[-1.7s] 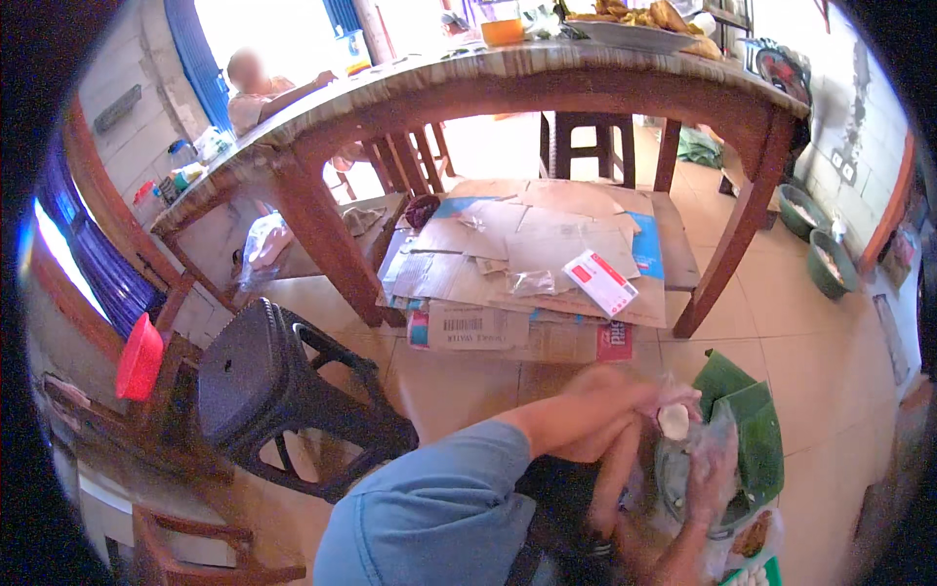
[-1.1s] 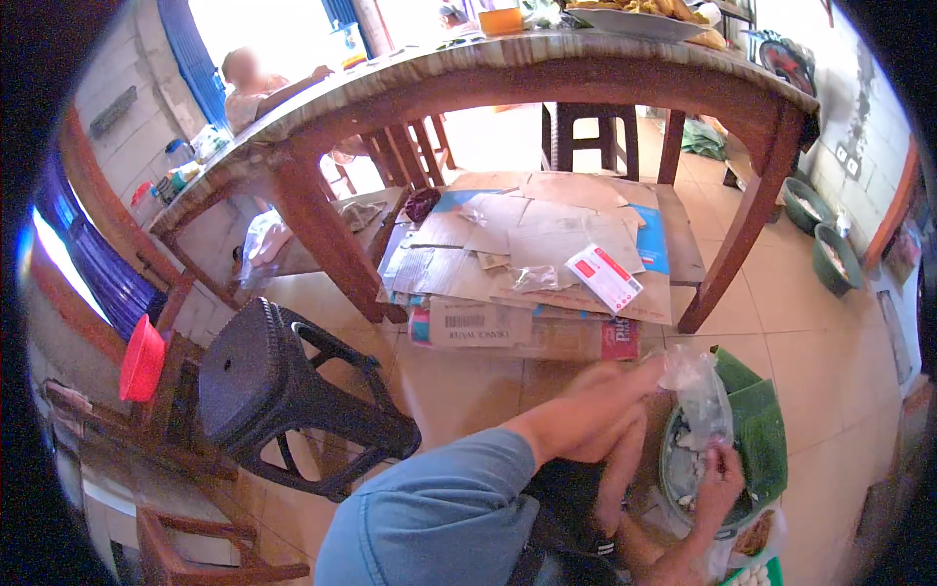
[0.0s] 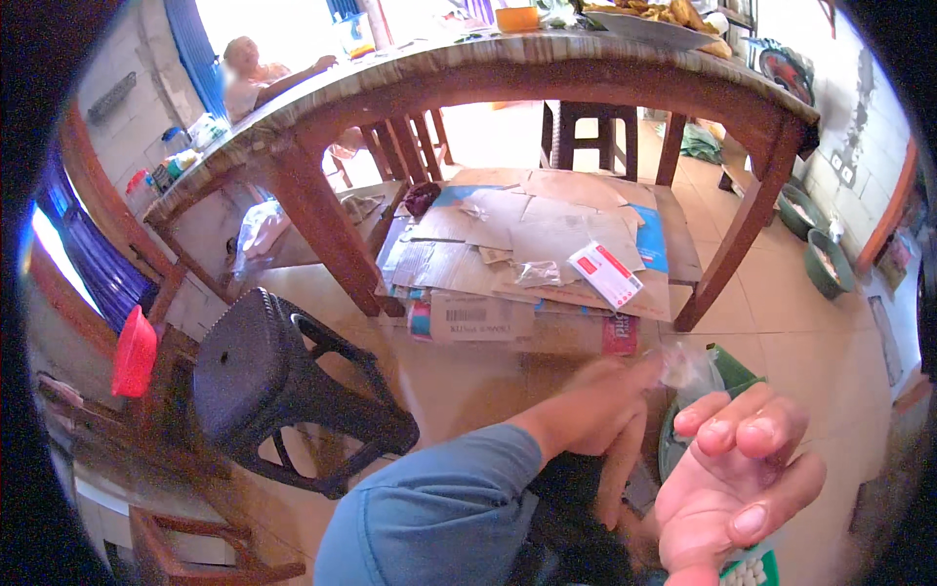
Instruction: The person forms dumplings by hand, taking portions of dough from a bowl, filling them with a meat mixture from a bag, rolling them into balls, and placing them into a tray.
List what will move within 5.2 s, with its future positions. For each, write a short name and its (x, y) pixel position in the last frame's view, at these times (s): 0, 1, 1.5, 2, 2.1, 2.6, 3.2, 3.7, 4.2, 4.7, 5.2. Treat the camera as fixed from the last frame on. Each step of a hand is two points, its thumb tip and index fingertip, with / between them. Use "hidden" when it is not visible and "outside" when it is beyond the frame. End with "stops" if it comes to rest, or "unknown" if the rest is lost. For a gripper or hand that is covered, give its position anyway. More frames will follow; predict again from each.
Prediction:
white dough portion: (678, 366) (665, 348) (659, 339) (675, 368) (674, 370) (682, 386) hidden hidden hidden (653, 418) (662, 348)
left hand: (686, 346)/(696, 355) (689, 335)/(700, 342) (662, 324)/(675, 325) (680, 344)/(692, 349) (679, 348)/(689, 354) (687, 354)/(703, 375) (720, 418)/(730, 443) (689, 375)/(706, 388) (696, 414)/(708, 421) (677, 410)/(672, 421) (684, 349)/(689, 349)
right hand: outside/(737, 522) (640, 585)/(703, 503) (700, 434)/(714, 426) (715, 469)/(719, 452) (707, 444)/(713, 425) (743, 423)/(756, 410) (694, 440)/(697, 443) (685, 376)/(690, 386) (705, 402)/(711, 399) (748, 481)/(750, 469) (754, 480)/(751, 473)

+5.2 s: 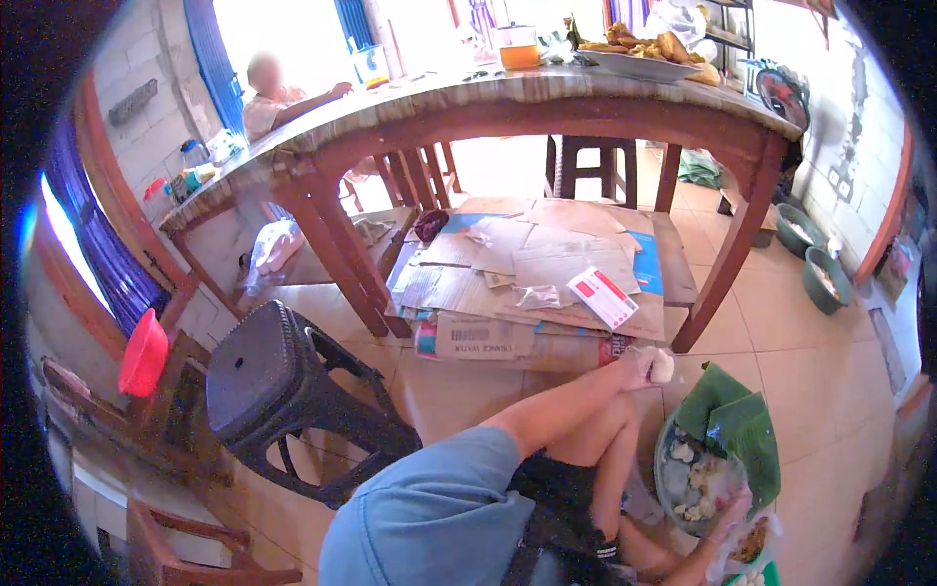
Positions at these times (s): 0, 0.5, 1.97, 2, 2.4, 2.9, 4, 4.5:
left hand: (682, 366)/(686, 367) (662, 352)/(669, 348) (653, 344)/(661, 357) (652, 341)/(660, 353) (649, 344)/(661, 353) (647, 343)/(654, 350) (654, 348)/(664, 350) (647, 340)/(658, 349)
right hand: (755, 494)/(752, 487) (717, 492)/(721, 487) (692, 502)/(698, 502) stops

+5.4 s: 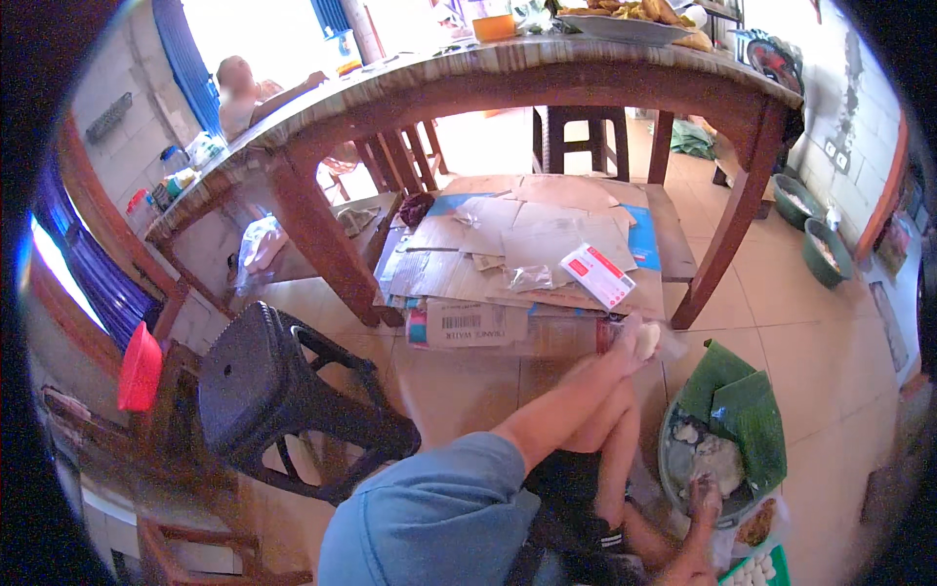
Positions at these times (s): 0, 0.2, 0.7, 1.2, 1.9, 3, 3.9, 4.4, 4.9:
white dough portion: (647, 340) (674, 340) (651, 324) (652, 334) (648, 342) (652, 345) (658, 342) stops
left hand: (645, 314)/(658, 331) (662, 306)/(678, 322) (639, 306)/(655, 305) (652, 316)/(657, 321) (649, 315)/(659, 311) (656, 310)/(675, 312) (656, 313)/(672, 323) stops

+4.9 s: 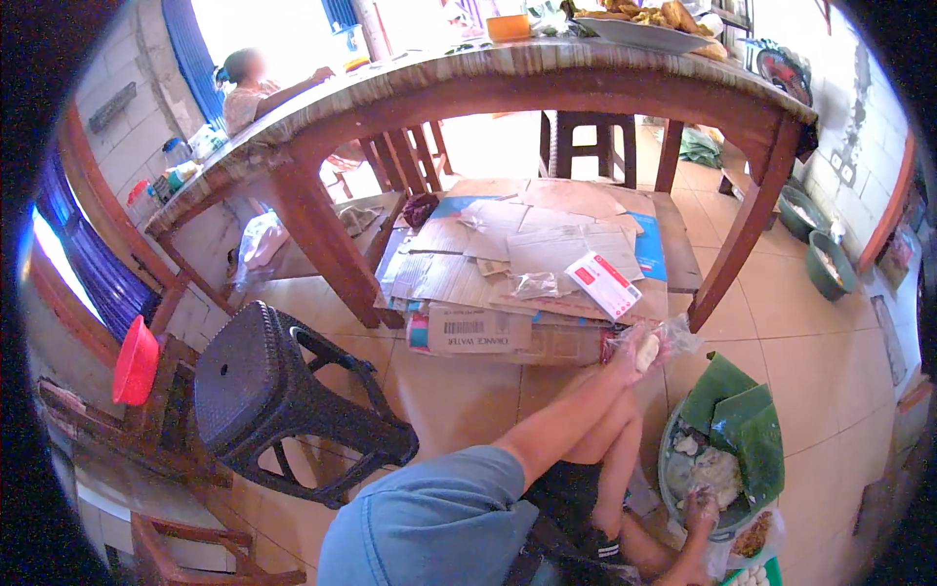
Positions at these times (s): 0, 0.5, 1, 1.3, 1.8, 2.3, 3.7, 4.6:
white dough portion: (647, 352) (628, 352) (633, 350) (645, 354) (652, 355) (651, 353) (683, 360) hidden
left hand: (642, 323)/(662, 332) (653, 323)/(670, 330) (632, 322)/(644, 330) (636, 327)/(648, 336) (653, 324)/(669, 330) (643, 323)/(660, 331) (679, 328)/(690, 342) (703, 400)/(721, 418)
right hand: (694, 497)/(703, 497) (691, 495)/(700, 495) (686, 495)/(693, 495) (689, 496)/(701, 493) (693, 495)/(704, 495) (694, 493)/(700, 493) (703, 484)/(711, 480) (692, 411)/(689, 414)

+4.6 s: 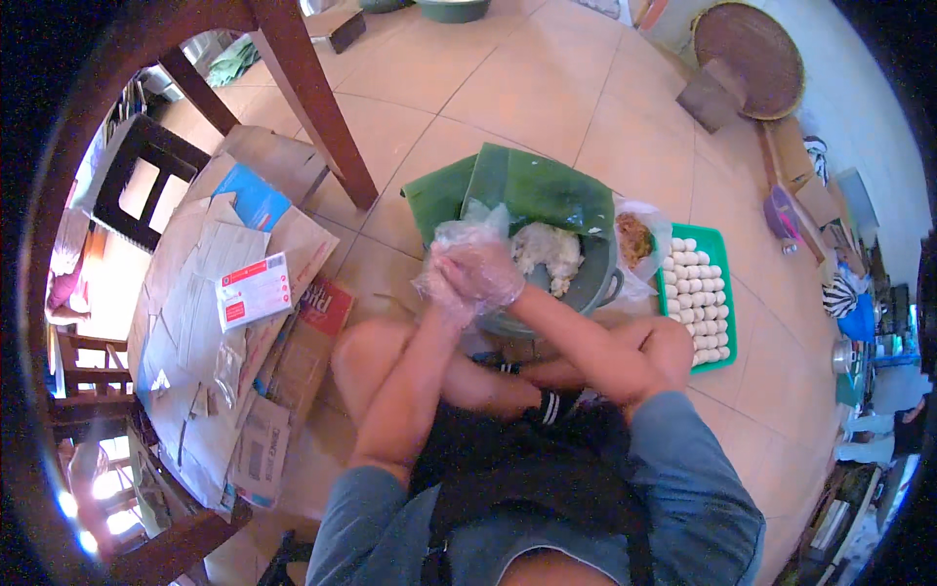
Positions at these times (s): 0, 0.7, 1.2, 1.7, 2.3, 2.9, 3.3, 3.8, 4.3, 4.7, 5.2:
white dough portion: hidden hidden (484, 293) (477, 270) (468, 240) (458, 248) (463, 249) (465, 250) (467, 250) (466, 251) (456, 252)
plastic bag of meat filling: (635, 245) (635, 245) (635, 245) (635, 245) (635, 249) (606, 248) (612, 249) (618, 255) (630, 241) (622, 250) (610, 252)
left hand: (443, 244)/(480, 233) (446, 261)/(473, 249) (467, 264)/(496, 252) (453, 274)/(455, 253) (441, 222)/(461, 193) (435, 228)/(457, 208) (439, 230)/(462, 214) unknown
right hand: (446, 273)/(448, 271) (425, 278)/(428, 269) (490, 237)/(484, 231) (472, 286)/(474, 285) (667, 219)/(671, 217) (628, 230)/(630, 230) (635, 225)/(635, 225) (593, 237)/(590, 241) (642, 224)/(640, 226) (654, 225)/(656, 225) (642, 227)/(641, 232)

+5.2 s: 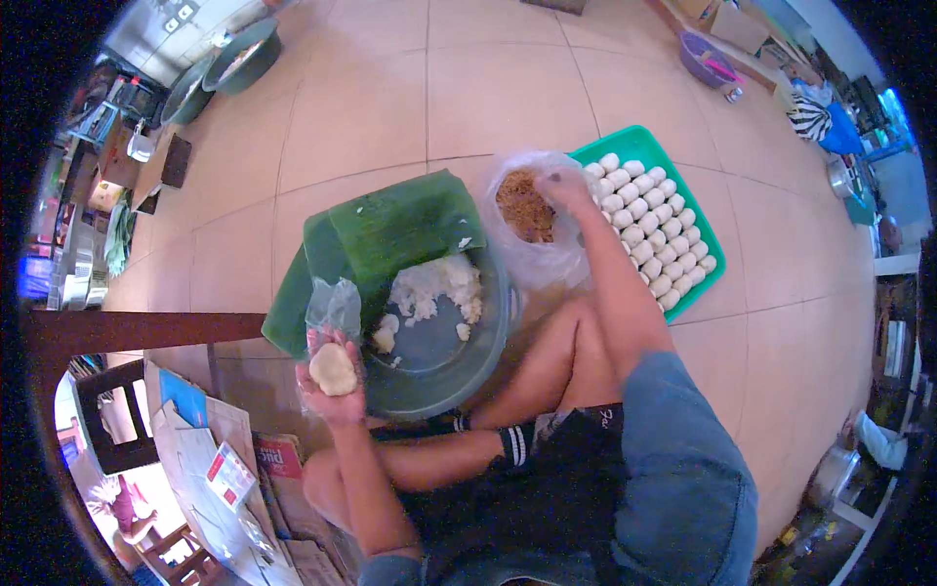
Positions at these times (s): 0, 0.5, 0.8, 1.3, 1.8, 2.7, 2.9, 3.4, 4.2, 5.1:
white dough portion: (332, 369) (339, 362) (331, 369) (346, 354) (336, 365) (337, 366) (332, 367) (339, 363) (337, 369) (394, 366)
plastic bag of meat filling: (531, 214) (539, 210) (531, 213) (552, 209) (545, 213) (535, 214) (526, 209) (540, 213) (536, 214) (510, 252)
left hand: (301, 365)/(314, 330) (307, 359)/(320, 325) (303, 365)/(308, 334) (302, 366)/(308, 334) (309, 358)/(317, 335) (313, 360)/(320, 336) (309, 363)/(315, 336) (303, 360)/(325, 327) (306, 363)/(319, 338) (364, 362)/(380, 336)
right hand: (545, 177)/(549, 181) (532, 190)/(535, 184) (544, 190)/(543, 183) (526, 196)/(528, 186) (537, 207)/(542, 198) (526, 194)/(525, 195) (508, 189)/(508, 183) (536, 207)/(528, 193) (531, 188)/(541, 182) (484, 261)/(476, 253)

